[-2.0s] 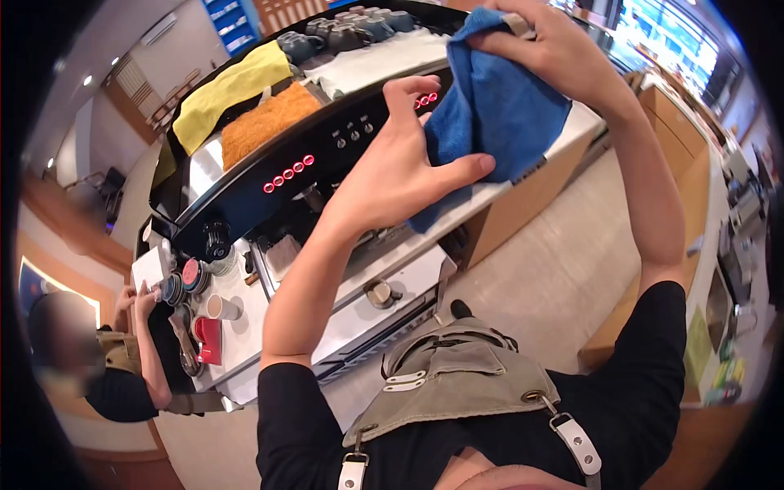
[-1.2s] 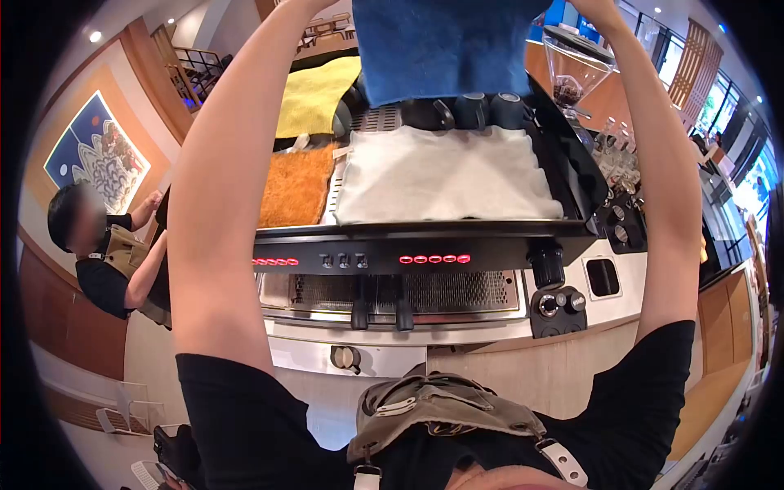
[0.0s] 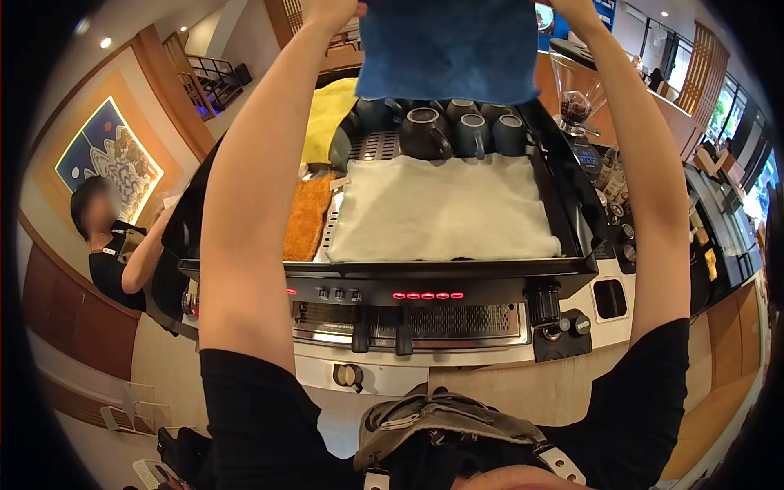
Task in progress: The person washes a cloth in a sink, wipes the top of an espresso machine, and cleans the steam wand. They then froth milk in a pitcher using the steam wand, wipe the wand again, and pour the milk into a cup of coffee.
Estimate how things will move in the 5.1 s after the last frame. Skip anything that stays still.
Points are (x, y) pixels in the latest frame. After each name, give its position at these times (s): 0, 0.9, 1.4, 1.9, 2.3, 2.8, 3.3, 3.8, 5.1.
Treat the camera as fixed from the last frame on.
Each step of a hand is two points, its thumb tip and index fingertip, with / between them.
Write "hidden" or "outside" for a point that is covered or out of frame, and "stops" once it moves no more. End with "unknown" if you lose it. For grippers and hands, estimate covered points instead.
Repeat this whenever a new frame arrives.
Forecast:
small off-white rag: (278, 309) (278, 309) (281, 307) (270, 306) (260, 306) (260, 306) (260, 306) (260, 306) (300, 370)
steam wand: hidden hidden hidden (301, 283) (285, 310) (273, 294) hidden hidden (269, 289)
left hand: outside (223, 391)/(236, 371) (276, 298)/(271, 284) (302, 253)/(301, 243) (288, 288)/(284, 281) (281, 302)/(279, 289) (255, 405)/(260, 400) (237, 348)/(242, 342) (249, 374)/(258, 363)
right hand: outside (493, 456)/(478, 453) (281, 340)/(288, 334) (294, 359)/(301, 352) (303, 319)/(307, 309) (299, 310)/(304, 304) (197, 295)/(210, 293) (186, 302)/(210, 294) (284, 388)/(279, 381)

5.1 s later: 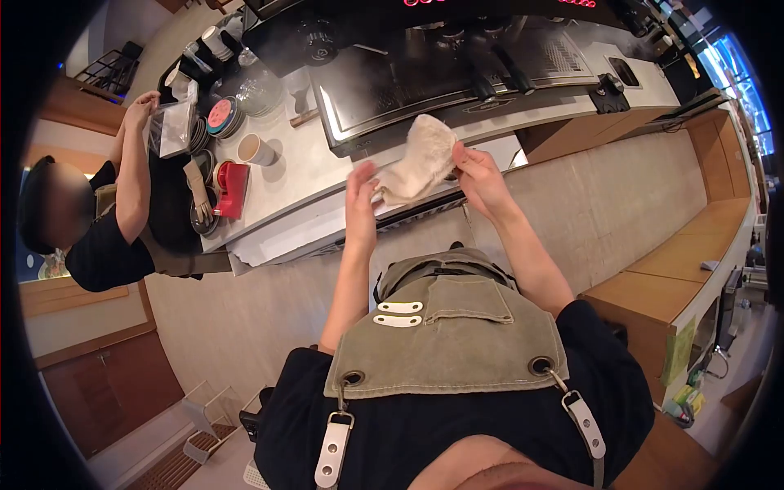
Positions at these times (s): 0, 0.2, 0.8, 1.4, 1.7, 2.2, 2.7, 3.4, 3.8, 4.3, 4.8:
small off-white rag: (420, 159) (429, 153) (464, 164) (513, 187) (532, 162) (503, 139) (407, 77) (361, 111) (375, 121) (374, 155) (358, 117)
steam wand: (371, 49) (371, 49) (371, 49) (371, 49) (371, 49) (371, 49) (375, 52) (343, 72) (338, 81) (348, 113) (334, 81)
left hand: (379, 176)/(378, 162) (412, 180)/(401, 158) (423, 129)/(424, 130) (334, 154)/(352, 139) (283, 61)/(330, 30) (334, 40)/(316, 31) (338, 63)/(328, 25) (290, 153)/(272, 135) (331, 224)/(322, 210) (346, 224)/(339, 211) (347, 232)/(342, 221)
right hand: (458, 146)/(433, 153) (457, 144)/(433, 151) (489, 147)/(461, 131) (529, 212)/(517, 188) (565, 164)/(541, 150) (538, 119)/(507, 111) (416, 73)/(413, 52) (365, 108)/(357, 96) (359, 126)/(347, 115) (359, 149)/(349, 136) (350, 131)/(341, 113)

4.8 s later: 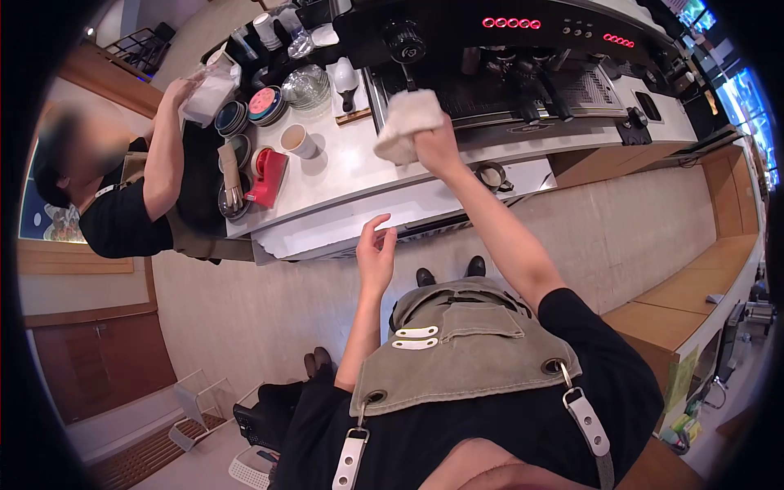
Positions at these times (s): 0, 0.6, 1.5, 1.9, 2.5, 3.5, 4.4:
small off-white rag: (407, 124) (425, 174) (478, 98) (467, 102) stops
steam wand: (410, 83) (418, 119) (417, 109) stops
dark metal milk pitcher: (492, 176) (492, 176) (492, 176) (489, 178) (479, 181) (424, 153) (426, 150)
left hand: (393, 231)/(388, 220) (389, 231)/(388, 223) (439, 149)/(446, 146) (493, 193)/(471, 163) (489, 194)/(470, 163) (447, 177)/(419, 127) (445, 170)/(415, 123)
right hand: (412, 134)/(405, 115) (430, 145)/(412, 145) (532, 119)/(514, 116) (544, 242)/(527, 257) (540, 206)/(530, 206) (432, 67)/(425, 32) (415, 62)/(406, 29)

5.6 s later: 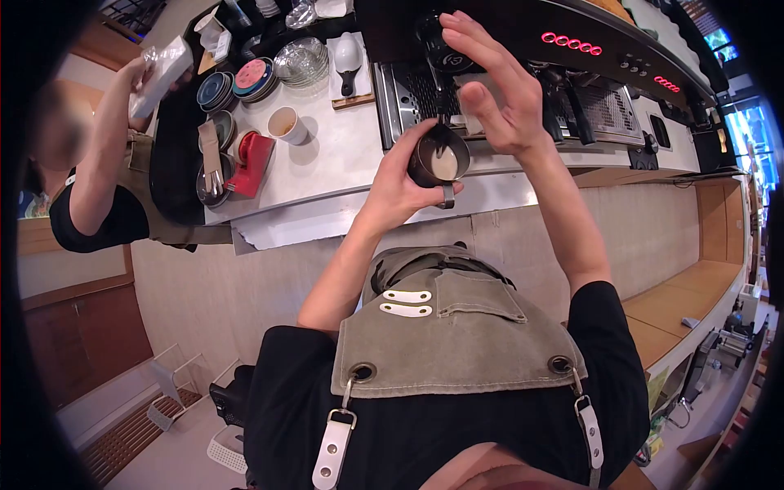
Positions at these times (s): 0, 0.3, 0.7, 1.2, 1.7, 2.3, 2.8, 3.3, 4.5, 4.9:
right hand: (463, 91)/(443, 34) (325, 115)/(347, 107) (599, 103)/(510, 160) (473, 143)/(442, 124) (470, 145)/(441, 127) (469, 147)/(440, 129) stops

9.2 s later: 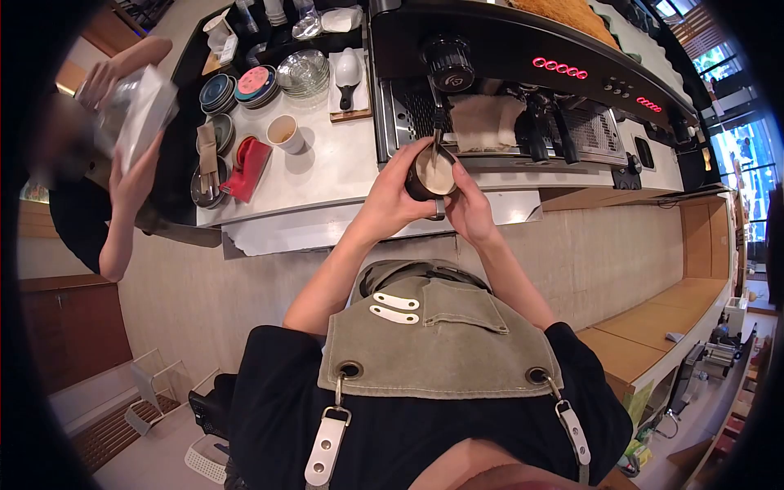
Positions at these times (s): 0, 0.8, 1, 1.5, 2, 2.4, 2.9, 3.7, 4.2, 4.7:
black steam knob: (450, 65) (450, 65) (450, 65) (450, 65) (441, 51) (443, 65) stops
right hand: (458, 164)/(434, 146) (457, 164)/(432, 148) (458, 164)/(432, 148) (475, 123)/(486, 89) (461, 91)/(457, 69) (472, 55)/(456, 77) (475, 56)/(448, 74) (464, 57)/(456, 75) (482, 156)/(448, 139) (474, 160)/(440, 137)

